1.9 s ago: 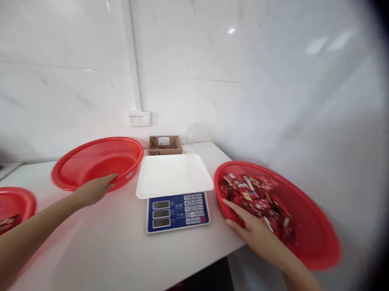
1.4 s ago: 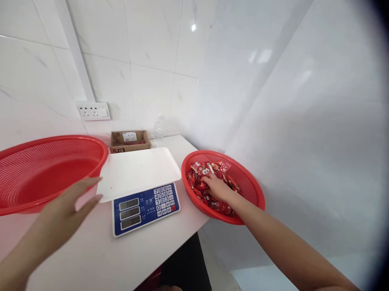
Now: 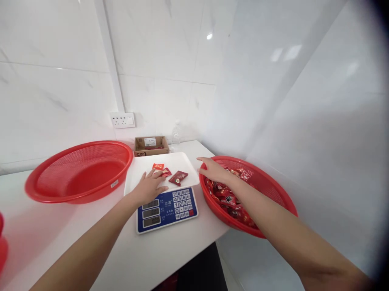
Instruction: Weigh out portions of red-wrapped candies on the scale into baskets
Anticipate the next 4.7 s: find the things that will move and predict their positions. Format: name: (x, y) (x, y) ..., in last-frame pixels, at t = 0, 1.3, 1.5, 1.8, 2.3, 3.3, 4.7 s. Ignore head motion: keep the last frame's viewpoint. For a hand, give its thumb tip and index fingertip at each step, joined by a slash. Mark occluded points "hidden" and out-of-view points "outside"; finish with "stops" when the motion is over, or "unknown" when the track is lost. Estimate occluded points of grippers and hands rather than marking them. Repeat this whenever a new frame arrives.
pair of red and gold wrapped candies: hidden (219, 176) (199, 167) (177, 171) (170, 172) (110, 170) (110, 170)
left hand: (167, 186)/(167, 179) (153, 225)/(156, 221) (154, 225)/(157, 223) (152, 225)/(156, 223) (153, 227)/(159, 225) (138, 188)/(135, 176) unknown
right hand: (198, 169)/(195, 159) (218, 177)/(217, 175) (199, 169)/(196, 167) (173, 166)/(172, 158) (167, 176)/(161, 169) (217, 213)/(214, 198) (217, 215)/(213, 199)

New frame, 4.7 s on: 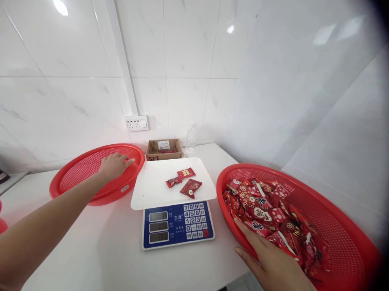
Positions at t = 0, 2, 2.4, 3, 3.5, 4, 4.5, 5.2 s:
red plastic basket with white sticker: (97, 173) hidden (80, 179) stops
handful of red-and-white and orange candies: hidden hidden hidden (234, 204) (253, 186) (219, 170) (174, 181) (175, 184)
right hand: (240, 245)/(235, 220) (256, 236)/(245, 208) (253, 216)/(244, 205) (234, 216)/(225, 202) (251, 184)/(262, 193) (219, 164)/(230, 172) (179, 168)/(181, 173) (187, 169)/(187, 162)

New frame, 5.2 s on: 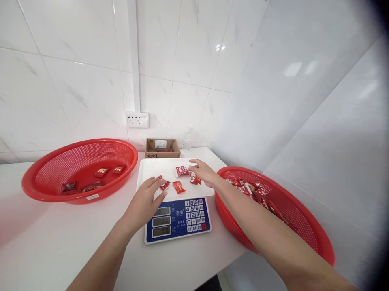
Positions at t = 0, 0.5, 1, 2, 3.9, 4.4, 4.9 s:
left hand: (165, 191)/(167, 183) (165, 190)/(167, 182) (165, 192)/(167, 182) (142, 174)/(139, 162) (150, 180)/(147, 165) (154, 183)/(149, 168) (140, 183)/(138, 166)
right hand: (189, 167)/(188, 161) (190, 172)/(188, 163) (189, 175)/(184, 163) (222, 202)/(217, 185) (270, 225)/(265, 217) (265, 218)/(261, 213) (263, 217)/(260, 217)

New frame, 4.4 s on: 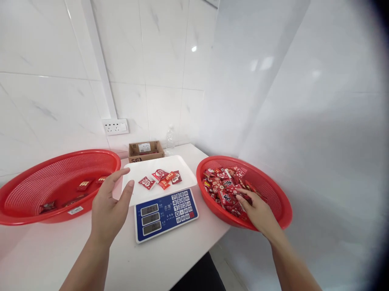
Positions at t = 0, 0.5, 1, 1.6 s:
left hand: (133, 182)/(127, 169) (117, 183)/(113, 168) (116, 181)/(115, 169) (148, 192)/(151, 184)
right hand: (238, 195)/(236, 191) (237, 194)/(236, 195) (213, 188)/(211, 178) (169, 193)/(166, 183)

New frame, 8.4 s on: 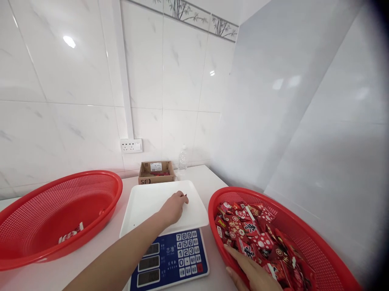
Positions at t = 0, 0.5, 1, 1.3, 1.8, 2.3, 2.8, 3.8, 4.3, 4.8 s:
handful of red and yellow wrapped candies: hidden hidden hidden hidden (242, 230) (237, 237) (231, 233) (175, 207) stops

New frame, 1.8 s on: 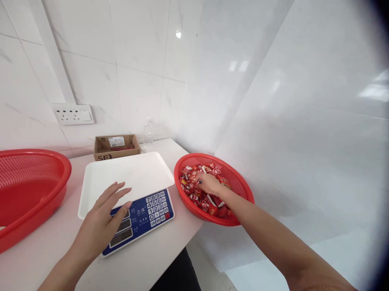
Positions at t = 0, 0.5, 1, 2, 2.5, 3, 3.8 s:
handful of red and yellow wrapped candies: (198, 183) (194, 188) (191, 187) (141, 177) stops
left hand: (129, 203)/(131, 191) (126, 202)/(129, 190) (127, 203)/(130, 191) (119, 201)/(123, 189) (119, 201)/(123, 189) (126, 203)/(127, 190) (125, 203)/(127, 190)
right hand: (194, 185)/(195, 183) (195, 197)/(191, 183) (195, 193)/(188, 183) (136, 162)/(139, 159) (153, 164)/(157, 154) unknown

